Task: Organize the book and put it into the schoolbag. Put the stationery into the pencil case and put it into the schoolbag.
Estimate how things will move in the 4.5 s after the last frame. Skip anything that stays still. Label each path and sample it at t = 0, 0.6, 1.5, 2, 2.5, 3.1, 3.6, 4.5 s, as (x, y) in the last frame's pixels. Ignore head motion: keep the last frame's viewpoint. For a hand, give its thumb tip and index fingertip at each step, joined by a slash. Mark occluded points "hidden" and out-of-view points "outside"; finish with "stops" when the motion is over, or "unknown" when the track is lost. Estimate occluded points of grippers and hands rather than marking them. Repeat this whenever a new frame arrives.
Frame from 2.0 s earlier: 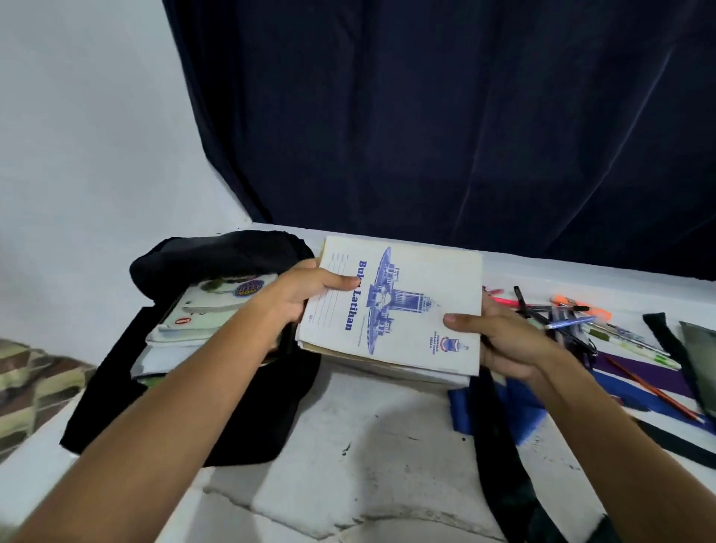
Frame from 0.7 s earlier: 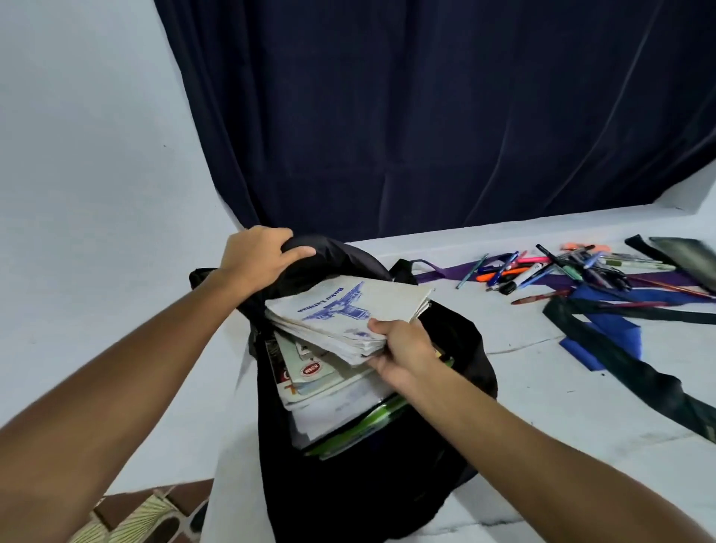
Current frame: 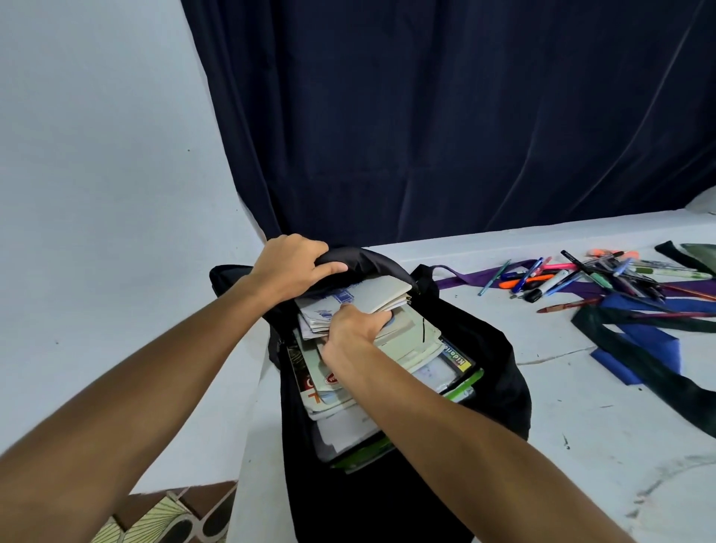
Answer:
stack of white exercise books: (351, 300) (353, 308) (356, 326) (356, 326) (356, 326) hidden hidden hidden
black backpack: (386, 397) (384, 400) (383, 398) (371, 388) (375, 385) (372, 395) (369, 399) (410, 397)
left hand: (347, 262)/(309, 268) (350, 272)/(316, 282) (237, 295)/(239, 308) (214, 277)/(216, 302) (167, 285)/(273, 270) (269, 356)/(291, 369) (309, 344)/(301, 351) (361, 340)/(340, 347)
right hand: (322, 315)/(354, 302) (353, 325)/(342, 317) (440, 255)/(430, 257) (394, 225)/(386, 249) (475, 195)/(417, 227) (456, 283)/(435, 303) (448, 314)/(465, 357) (514, 324)/(515, 368)

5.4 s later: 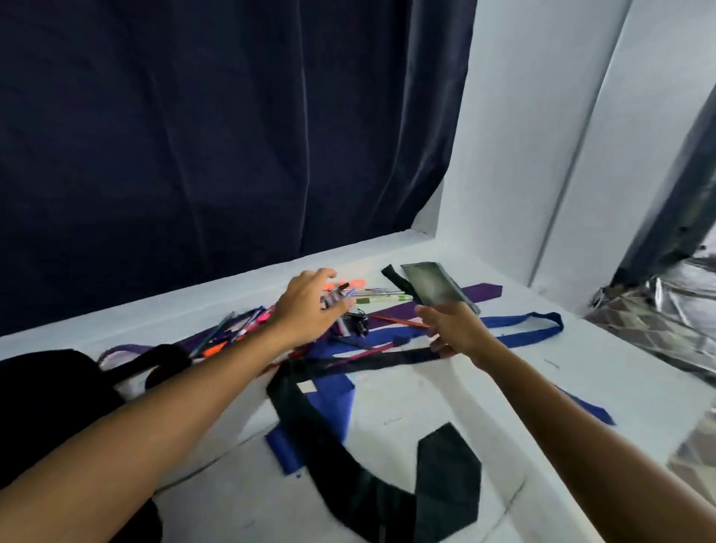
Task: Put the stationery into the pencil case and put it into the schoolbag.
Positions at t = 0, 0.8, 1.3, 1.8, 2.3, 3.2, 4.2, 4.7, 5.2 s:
gray mesh pencil case with blue zipper: (437, 288) (437, 288) (409, 262) (343, 291) (309, 321) (312, 334) (308, 337) (328, 336) (323, 378)
left hand: (349, 298)/(334, 274) (439, 309)/(430, 301) (403, 246)/(409, 263) (345, 298)/(342, 293) (301, 281)/(305, 294) (292, 306)/(299, 306) (271, 290)/(265, 291) (335, 301)/(335, 310) (321, 324)/(327, 316)
right hand: (417, 306)/(422, 327) (461, 305)/(466, 305) (429, 259)/(434, 257) (374, 263)/(359, 272) (309, 304)/(308, 308) (309, 351)/(315, 352) (346, 311)/(340, 315) (356, 296)/(348, 301) (364, 307)/(359, 311)

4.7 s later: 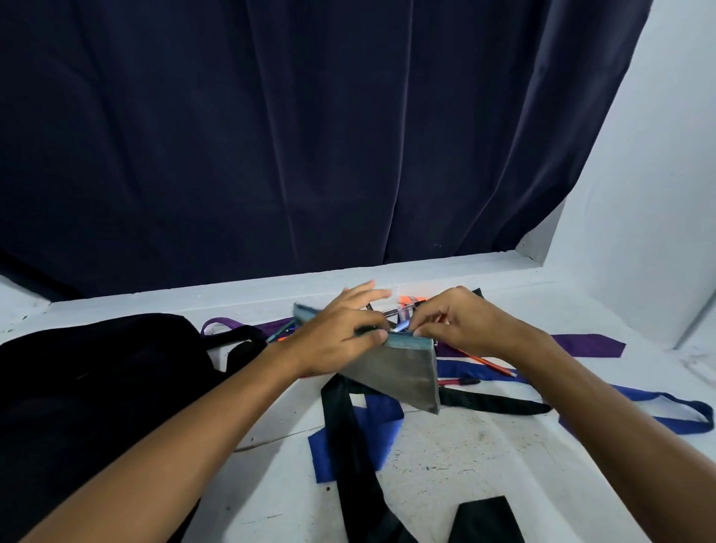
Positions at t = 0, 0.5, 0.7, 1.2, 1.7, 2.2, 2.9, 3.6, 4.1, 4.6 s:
gray mesh pencil case with blue zipper: (380, 360) (366, 402) (355, 403) (351, 350) (394, 390) (445, 422) (440, 416) stops
dark pink pen: (456, 381) (456, 381) (456, 381) (456, 381) (454, 381) (452, 381) (436, 357) hidden hidden hidden
gray pen: hidden hidden hidden hidden hidden hidden hidden (408, 360) (402, 344) hidden
left hand: (388, 331)/(390, 338) (373, 349)/(381, 342) (350, 356)/(358, 361) (312, 378)/(322, 324) (356, 396)/(372, 358) (420, 435)/(420, 402) (426, 436)/(406, 390) (427, 436)/(407, 390) (413, 439)/(399, 389) (428, 439)/(404, 395)
right hand: (414, 328)/(405, 331) (421, 341)/(413, 346) (403, 362)/(397, 359) (398, 363)/(377, 307) (440, 386)/(423, 367) (427, 382)/(420, 382) (431, 349)/(428, 353) (420, 348)/(423, 353) (400, 346)/(405, 349) (437, 410)/(439, 406)

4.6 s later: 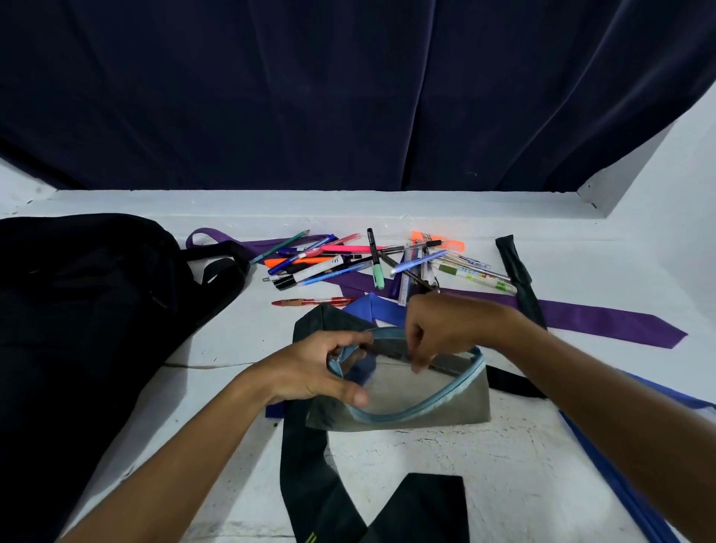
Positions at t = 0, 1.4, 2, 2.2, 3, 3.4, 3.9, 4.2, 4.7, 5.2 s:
gray mesh pencil case with blue zipper: (401, 383) (454, 400) (442, 389) (440, 389) (438, 384) (437, 384) (439, 385) (438, 383) (432, 377) (430, 381)
red-orange pencil: hidden (464, 379) (425, 404) (425, 404) (425, 404) (425, 404) (425, 404) (425, 404) hidden hidden
light blue pen: (418, 261) (418, 261) (413, 264) (414, 263) (458, 346) (434, 363) stops
black pen: (405, 272) (405, 272) (405, 272) (405, 272) (405, 272) (409, 271) (416, 270) (435, 319) (423, 379) (423, 379)
left hand: (373, 410)/(376, 347) (423, 425)/(427, 359) (402, 407)/(415, 344) (395, 404)/(411, 341) (402, 401)/(410, 344) (395, 403)/(407, 339) (390, 405)/(404, 343) (401, 409)/(407, 341) (396, 401)/(403, 339) (391, 403)/(398, 340)
right hand: (407, 373)/(411, 368) (463, 391)/(465, 386) (434, 268)/(417, 266) (410, 279)/(401, 259) (416, 341)/(416, 340) (410, 265)/(417, 271) (407, 264)/(417, 270) (424, 315)/(433, 314) (410, 260)/(412, 267) (372, 256)/(379, 263)

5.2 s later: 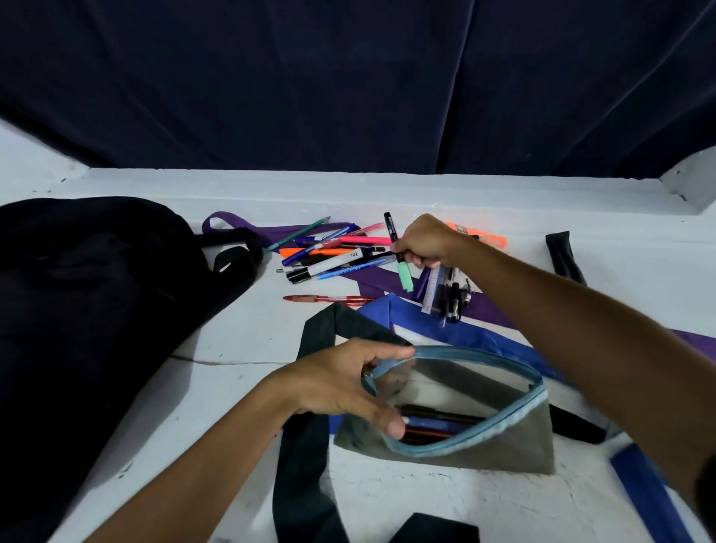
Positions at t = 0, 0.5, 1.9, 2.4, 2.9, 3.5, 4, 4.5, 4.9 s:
gray mesh pencil case with blue zipper: (447, 412) (449, 416) (447, 413) (447, 410) (446, 408) (447, 410) (460, 401) stops
black marker with mint green cap: (398, 252) (453, 373) hidden hidden hidden hidden hidden hidden hidden
orange highlighter: (477, 235) (477, 235) (477, 235) (472, 234) (463, 235) (472, 403) stops
clear pen: hidden hidden hidden hidden (514, 244) (514, 244) (509, 239) (486, 334) hidden
left hand: (397, 436)/(415, 356) (417, 447)/(418, 369) (413, 446)/(423, 362) (409, 449)/(422, 356) (409, 444)/(422, 357) (411, 442)/(418, 352) (425, 432)/(432, 345) (427, 442)/(438, 355) (427, 434)/(441, 346)
right hand: (395, 251)/(402, 260) (447, 381)/(465, 379) (442, 365)/(441, 365) (501, 237)/(489, 231) (464, 255)/(461, 252) (493, 249)/(477, 252) (516, 247)/(509, 242) (457, 353)/(450, 355) (497, 259)/(480, 261)

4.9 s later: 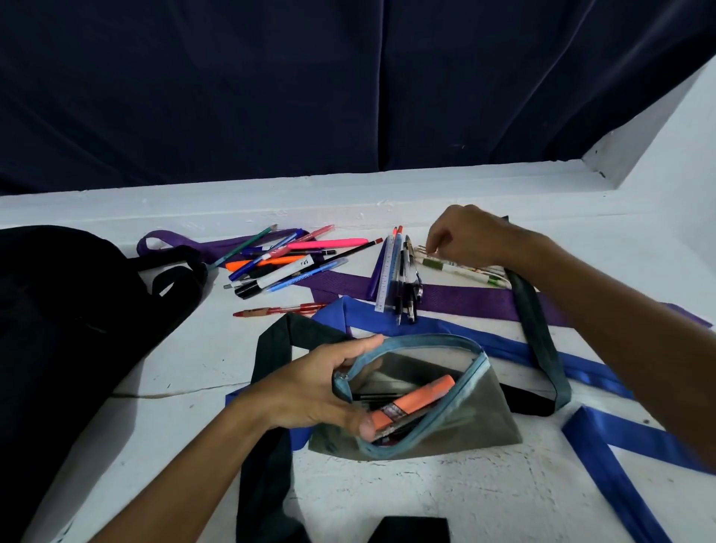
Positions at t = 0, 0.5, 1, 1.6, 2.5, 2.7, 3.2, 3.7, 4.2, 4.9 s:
gray mesh pencil case with blue zipper: (414, 400) (414, 398) (414, 400) (414, 399) (414, 401) (413, 402) (413, 402) (428, 395) (423, 390) (421, 390)
brown and silver pen: (459, 262) (459, 259) (399, 276) (407, 389) stops
white and green pen: (462, 272) (462, 272) (462, 271) (463, 271) (405, 269) (403, 356) (429, 373) stops
white patterned pencil: hidden hidden hidden hidden (476, 279) (468, 275) (455, 270) (419, 265) (418, 374) (418, 374)
left hand: (381, 438)/(393, 344) (382, 437)/(393, 346) (384, 443)/(391, 345) (375, 437)/(399, 355) (382, 442)/(396, 347) (382, 448)/(398, 360) (382, 449)/(390, 347) (374, 451)/(394, 336) (386, 444)/(397, 335) (377, 439)/(396, 335)
right hand: (441, 250)/(426, 254) (452, 260)/(450, 264) (399, 268)/(395, 272) (450, 277)/(457, 268) (404, 265)/(400, 268) (401, 357)/(392, 358) (451, 282)/(455, 274) (421, 273)/(420, 272) (434, 262)/(423, 267) (418, 268)/(424, 271)

